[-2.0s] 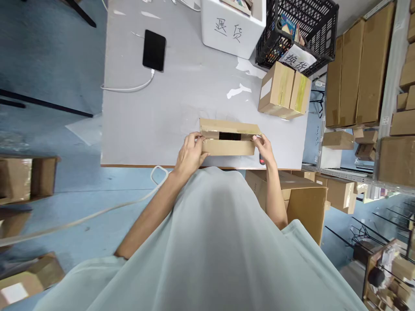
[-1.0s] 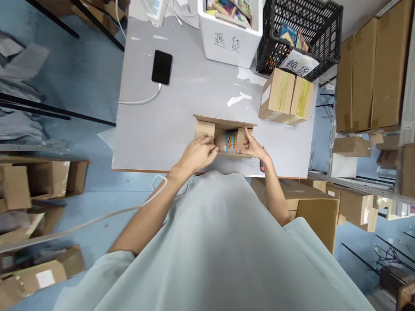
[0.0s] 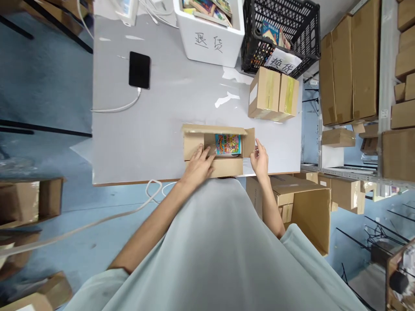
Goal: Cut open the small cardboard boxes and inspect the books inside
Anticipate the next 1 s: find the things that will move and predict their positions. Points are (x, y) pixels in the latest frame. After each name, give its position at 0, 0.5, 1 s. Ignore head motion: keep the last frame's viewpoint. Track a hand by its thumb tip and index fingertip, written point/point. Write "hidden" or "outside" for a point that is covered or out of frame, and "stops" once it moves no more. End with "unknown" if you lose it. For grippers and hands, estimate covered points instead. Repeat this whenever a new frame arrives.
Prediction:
turquoise illustrated book: (228, 145) (245, 146) (245, 145)
left hand: (212, 167)/(216, 155) (238, 155)/(235, 153) (235, 152)/(232, 147)

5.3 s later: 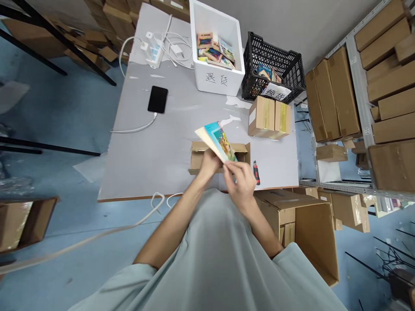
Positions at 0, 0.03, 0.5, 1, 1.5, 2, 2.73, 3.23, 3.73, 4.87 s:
turquoise illustrated book: (217, 143) (218, 141) (242, 142) (253, 149) (226, 161) (226, 161) (226, 146) (240, 150) (232, 153) (217, 48)
left hand: (227, 150)/(227, 152) (226, 148)/(225, 151) (244, 159)/(244, 146) (244, 160)/(249, 151) (211, 153)/(209, 154) (212, 157)/(207, 148) (211, 141)/(206, 146) (252, 169)/(259, 162) (222, 144)/(222, 145) (187, 162)/(192, 163)
right hand: (226, 168)/(221, 165) (230, 166)/(226, 162) (241, 149)/(236, 152) (236, 153)/(234, 154) (240, 156)/(241, 154) (242, 160)/(243, 156) (244, 153)/(239, 159) unknown

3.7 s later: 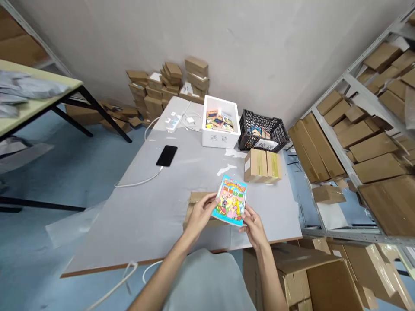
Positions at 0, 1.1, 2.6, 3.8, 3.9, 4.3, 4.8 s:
small cardboard box with open flaps: (206, 210) (219, 210) hidden hidden hidden hidden hidden
turquoise illustrated book: (230, 200) (223, 119) stops
left hand: (222, 197)/(221, 196) (186, 215)/(190, 216) unknown

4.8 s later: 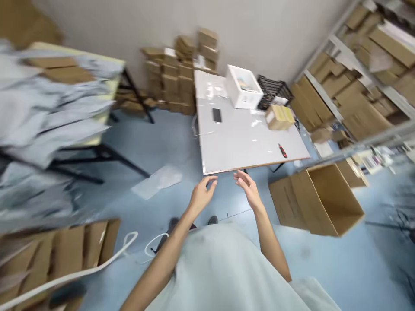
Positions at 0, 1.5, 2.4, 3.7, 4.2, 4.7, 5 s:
small taped cardboard box with white label: (287, 117) (284, 115) (291, 126) (254, 147) stops
left hand: (215, 181)/(217, 179) (292, 116)/(289, 118) (278, 121)/(273, 125) (257, 148)/(246, 146) (254, 142)/(251, 144) (250, 145)/(249, 151) (251, 144)/(250, 149)
right hand: (237, 179)/(235, 172) (285, 119)/(290, 119) (294, 130)/(301, 129) (270, 147)/(267, 143) (271, 139)/(267, 142) (272, 147)/(269, 148) (272, 148)/(268, 148)

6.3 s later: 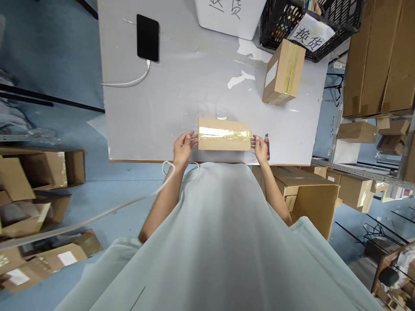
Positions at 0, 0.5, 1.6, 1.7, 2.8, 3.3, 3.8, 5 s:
small taped cardboard box with white label: (224, 135) (224, 135) (224, 130) (221, 130) (236, 143) (243, 146) (228, 138) (192, 139)
right hand: (254, 136)/(250, 135) (245, 145)/(244, 141) (240, 151)/(244, 142) (243, 147)/(245, 139) unknown

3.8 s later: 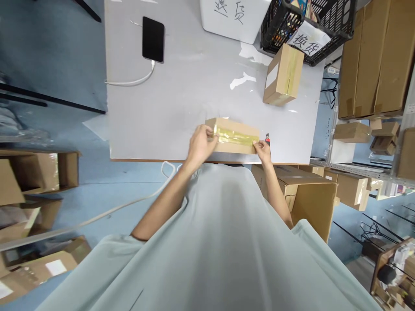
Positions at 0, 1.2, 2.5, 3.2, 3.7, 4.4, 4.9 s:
small taped cardboard box with white label: (232, 136) (197, 137) (229, 132) (224, 133) (224, 133) (233, 132) (228, 133)
small taped cardboard box with white label: (283, 75) (283, 75) (283, 75) (285, 74) (294, 82) (303, 84) (303, 84)
left hand: (216, 136)/(214, 133) (168, 128)/(170, 134) (199, 143)/(200, 134) (276, 93)/(273, 87) (287, 101)/(283, 96) (235, 113)/(228, 102) (209, 133)/(205, 131)
right hand: (253, 138)/(254, 142) (182, 152)/(186, 137) (252, 149)/(249, 144) (271, 90)/(289, 89) (281, 99)/(296, 94) (266, 135)/(275, 130) (257, 148)/(256, 147)

